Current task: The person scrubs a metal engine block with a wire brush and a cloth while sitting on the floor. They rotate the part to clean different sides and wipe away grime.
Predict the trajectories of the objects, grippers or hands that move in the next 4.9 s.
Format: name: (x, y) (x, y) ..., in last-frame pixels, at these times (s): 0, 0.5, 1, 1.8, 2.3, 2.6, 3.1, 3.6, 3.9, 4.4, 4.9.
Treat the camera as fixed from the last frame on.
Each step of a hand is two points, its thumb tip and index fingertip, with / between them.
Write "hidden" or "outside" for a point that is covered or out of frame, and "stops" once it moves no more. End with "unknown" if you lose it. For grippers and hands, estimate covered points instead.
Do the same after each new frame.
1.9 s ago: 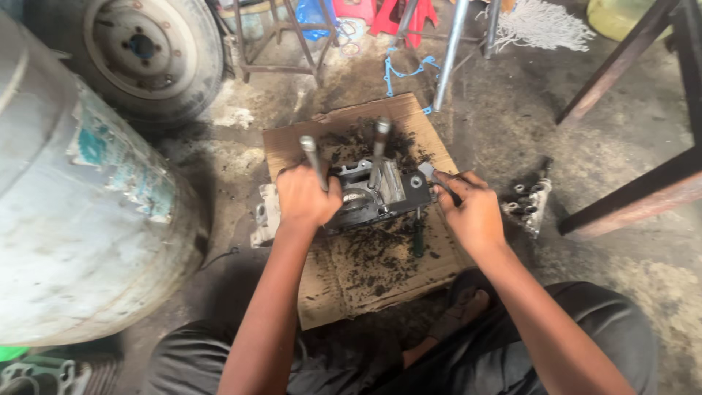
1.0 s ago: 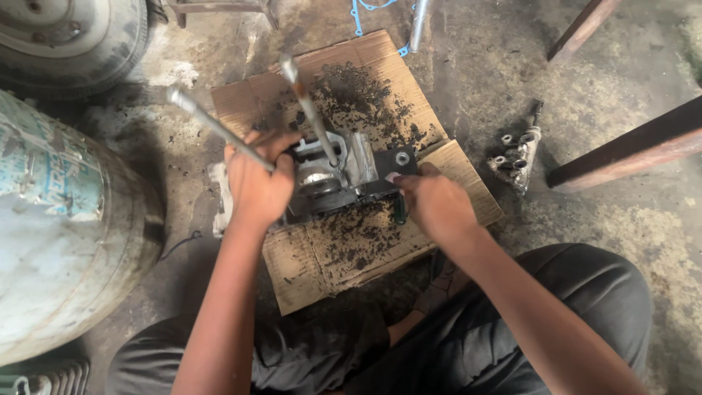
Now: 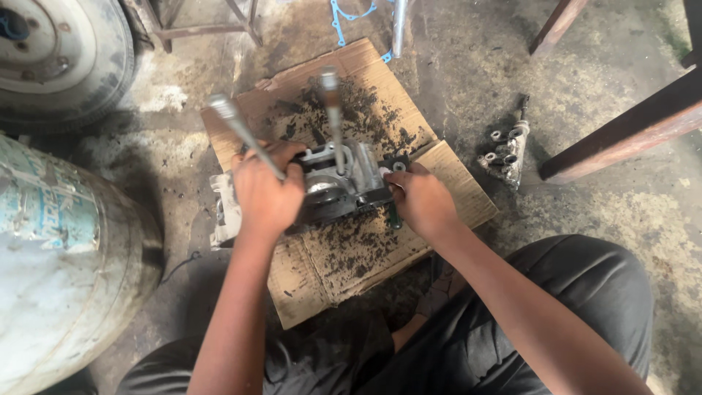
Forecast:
metal engine block with two long studs: (320, 193) (311, 199) (317, 202) (310, 200) (308, 199) (307, 198) (304, 194) (305, 194) (305, 191) stops
small flat metal scraper blade: (385, 173) (394, 188) (367, 202) (388, 186) (402, 175) (394, 179) (380, 185) (366, 192) stops
left hand: (290, 168)/(300, 153) (270, 169)/(280, 156) (283, 191)/(283, 171) (272, 185)/(275, 169) (270, 183)/(270, 166) (267, 180)/(267, 166) (263, 175)/(267, 162) (266, 175)/(266, 160) stops
right hand: (397, 189)/(388, 179) (388, 186)/(388, 182) (377, 209)/(376, 205) (392, 205)/(385, 187) (404, 173)/(403, 176) (400, 185)/(397, 183) (378, 196)/(376, 194) (372, 201)/(370, 198) (374, 198)/(375, 195) (372, 204)/(371, 201) (381, 193)/(379, 191)

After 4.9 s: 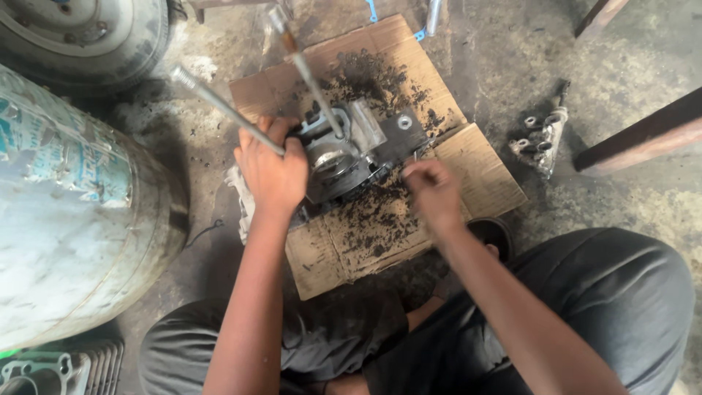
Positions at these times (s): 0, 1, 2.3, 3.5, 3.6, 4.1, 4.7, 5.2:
small flat metal scraper blade: (392, 167) (388, 164) (425, 155) (438, 140) (411, 160) (391, 164) (387, 162) (424, 149)
left hand: (292, 144)/(295, 128) (305, 136)/(300, 127) (301, 138)/(290, 130) (299, 137)/(289, 129) (300, 135)/(290, 126) (304, 132)/(293, 126) (305, 139)/(293, 133) (308, 143)/(298, 138)
right hand: (408, 173)/(407, 171) (394, 182)/(392, 178) (430, 169)/(425, 170) (440, 152)/(440, 149) (418, 171)/(415, 168) (399, 182)/(396, 182) (393, 171)/(397, 177) (429, 146)/(434, 155)

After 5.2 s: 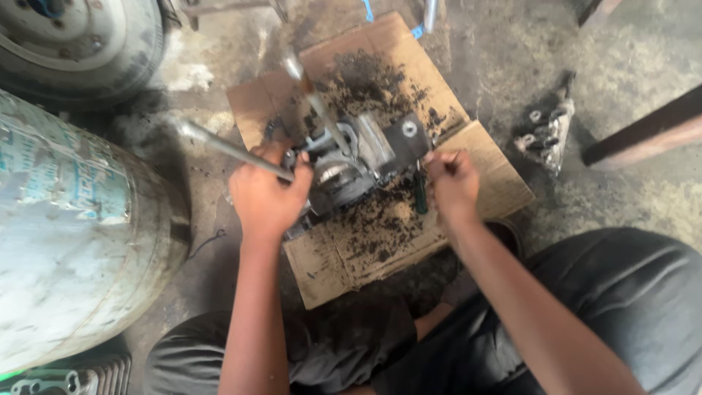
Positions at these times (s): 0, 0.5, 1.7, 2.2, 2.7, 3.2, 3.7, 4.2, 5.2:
small flat metal scraper blade: (423, 157) hidden (423, 150) (421, 154) (421, 153) (420, 153) (419, 152) (395, 175) (402, 166)
left hand: (303, 157)/(292, 151) (303, 155)/(289, 152) (301, 161)/(288, 153) (301, 161)/(287, 151) (296, 158)/(286, 156) (296, 153)/(286, 146) (296, 158)/(281, 155) (286, 151)/(274, 144) (290, 160)/(276, 152)
right hand: (428, 153)/(434, 162) (411, 167)/(417, 172) (427, 159)/(428, 162) (425, 162)/(423, 164) (410, 182)/(412, 185) (403, 192)/(403, 190) (423, 162)/(423, 165) (399, 189)/(398, 186) (407, 175)/(405, 167)

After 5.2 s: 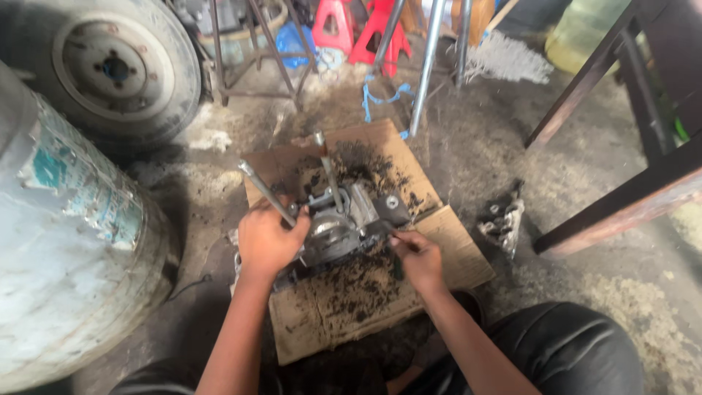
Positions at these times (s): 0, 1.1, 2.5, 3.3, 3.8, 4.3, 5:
metal engine block with two long studs: (328, 230) (324, 222) (328, 223) (332, 213) (335, 220) (329, 221) (328, 218)
small flat metal scraper blade: (387, 230) (418, 216) (381, 227) (385, 226) (383, 212) (378, 218) (381, 224)
left hand: (305, 210)/(293, 203) (301, 193)/(289, 189) (305, 213)/(300, 195) (306, 200)/(300, 188) (310, 213)/(304, 197) (306, 209)/(303, 194) (301, 198)/(303, 182)
right hand: (391, 238)/(390, 232) (421, 223)/(419, 217) (390, 237)/(394, 232) (391, 238)/(391, 233) (390, 227)/(386, 222) (387, 229)/(380, 224) (388, 238)/(389, 232)

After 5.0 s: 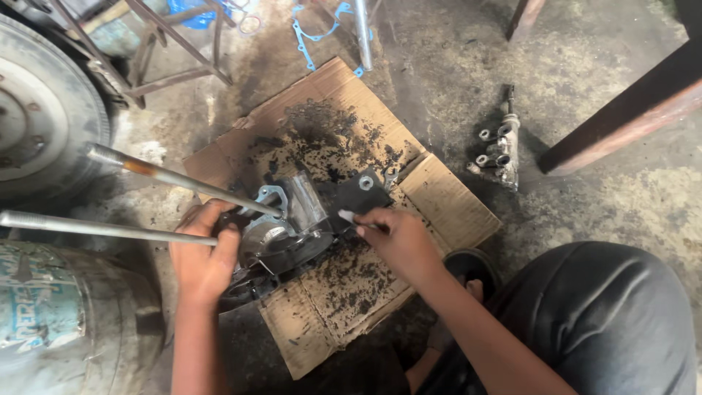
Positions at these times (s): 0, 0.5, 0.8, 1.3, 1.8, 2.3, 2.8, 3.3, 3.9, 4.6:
metal engine block with two long studs: (276, 236) (275, 236) (274, 233) (278, 238) (276, 244) (278, 245) (284, 243) (288, 251) (273, 236) (291, 253)
small flat metal scraper blade: (348, 216) (346, 221) (344, 224) (342, 228) (370, 204) (351, 218) (358, 214) (365, 203) (363, 217) (359, 208)
left hand: (233, 227)/(231, 204) (234, 229)/(231, 205) (232, 225)/(230, 204) (234, 223)/(230, 211) (232, 229)/(228, 215) (238, 237)/(230, 220) (239, 247)/(246, 229) (251, 246)/(258, 240) (232, 222)/(234, 205) (249, 243)/(246, 234)
right hand: (360, 231)/(360, 221) (350, 229)/(364, 240) (355, 223)/(366, 238) (356, 238)/(358, 247) (368, 224)/(371, 230) (357, 233)/(363, 229) (365, 227)/(367, 218) (371, 219)/(369, 209) (373, 233)/(372, 222) (367, 218)/(367, 207)

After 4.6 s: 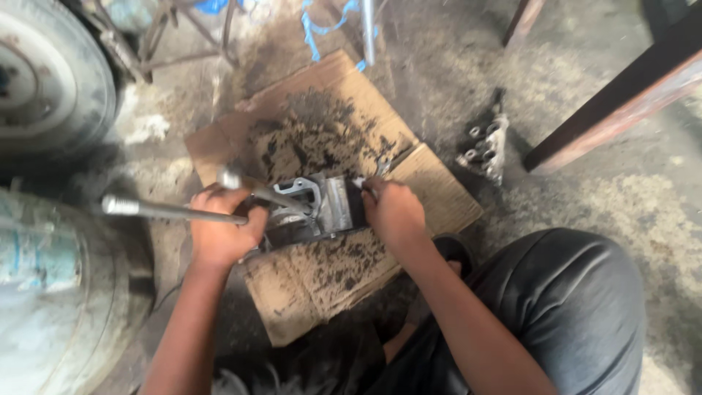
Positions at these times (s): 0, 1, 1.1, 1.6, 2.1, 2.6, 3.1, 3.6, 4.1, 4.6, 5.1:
metal engine block with two long studs: (294, 216) (297, 218) (296, 216) (303, 213) (300, 212) (296, 210) (293, 209) (291, 211) (292, 206) (283, 203) (286, 201)
small flat metal scraper blade: (360, 183) (363, 191) (368, 185) (372, 185) (367, 193) (360, 202) (358, 201) (359, 200) (371, 184) (365, 176) (372, 178)
left hand: (257, 203)/(254, 195) (264, 211)/(262, 199) (258, 217)/(260, 198) (273, 210)/(270, 189) (270, 209)/(263, 191) (259, 208)/(257, 189) (257, 208)/(254, 187) (255, 208)/(250, 187) (255, 204)/(252, 184) (245, 204)/(236, 174) (245, 200)/(234, 175)
right hand: (367, 193)/(368, 184) (366, 191)/(370, 197) (373, 189)/(375, 196) (376, 188)/(378, 194) (369, 196)/(373, 200) (367, 198)/(372, 207) (364, 199)/(371, 207) (360, 204)/(369, 209) (368, 194)/(378, 200) (364, 194)/(369, 202) (372, 192)/(383, 196)

